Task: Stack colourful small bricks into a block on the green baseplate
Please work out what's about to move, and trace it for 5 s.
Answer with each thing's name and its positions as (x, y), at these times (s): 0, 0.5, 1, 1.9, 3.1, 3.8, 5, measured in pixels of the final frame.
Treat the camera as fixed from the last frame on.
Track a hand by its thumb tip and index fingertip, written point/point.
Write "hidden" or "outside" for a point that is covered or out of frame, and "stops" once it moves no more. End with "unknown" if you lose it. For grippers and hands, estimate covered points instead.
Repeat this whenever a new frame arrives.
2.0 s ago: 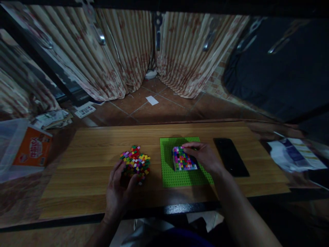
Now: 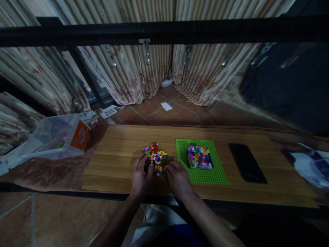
small toy brick: (164, 168) (162, 168) (209, 146) (200, 145) (198, 146) hidden hidden
right hand: (167, 169)/(163, 171) (166, 172)/(161, 172) (210, 148)/(206, 147) (202, 146)/(199, 146) (200, 146)/(197, 146) (207, 146)/(204, 141) (167, 161)/(162, 162)

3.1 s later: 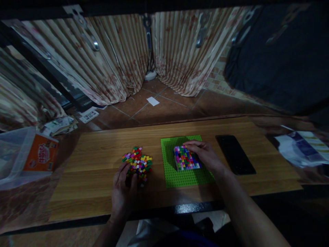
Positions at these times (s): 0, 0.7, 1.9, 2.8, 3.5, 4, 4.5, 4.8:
small green toy brick: hidden hidden hidden (142, 180) (190, 152) (184, 149) (186, 148) (190, 148)
left hand: (135, 174)/(131, 164) (135, 173)/(132, 164) (134, 175)/(132, 165) (140, 185)/(142, 181) (139, 182)/(139, 178) stops
right hand: (186, 146)/(183, 146) (193, 146)/(190, 140) (152, 167)/(147, 170) (146, 182)/(139, 183) (193, 154)/(188, 152) (186, 149)/(185, 151) (188, 148)/(186, 150) (192, 147)/(192, 148)

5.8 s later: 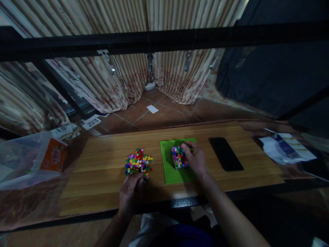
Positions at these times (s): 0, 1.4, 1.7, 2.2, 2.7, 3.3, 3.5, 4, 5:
small toy brick: hidden (160, 170) (186, 155) (183, 149) (185, 148) (183, 147) (182, 147) hidden hidden
right hand: (184, 145)/(185, 144) (162, 173)/(159, 170) (187, 157)/(186, 156) (185, 148)/(185, 151) (186, 148)/(187, 151) (184, 146)/(184, 147) (184, 147)/(183, 147) (180, 157)/(177, 153) (151, 176)/(147, 177)

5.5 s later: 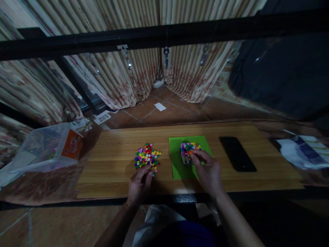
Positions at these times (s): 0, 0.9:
small toy brick: (191, 152) (195, 145)
right hand: (192, 155)/(189, 153) (198, 146)/(194, 142)

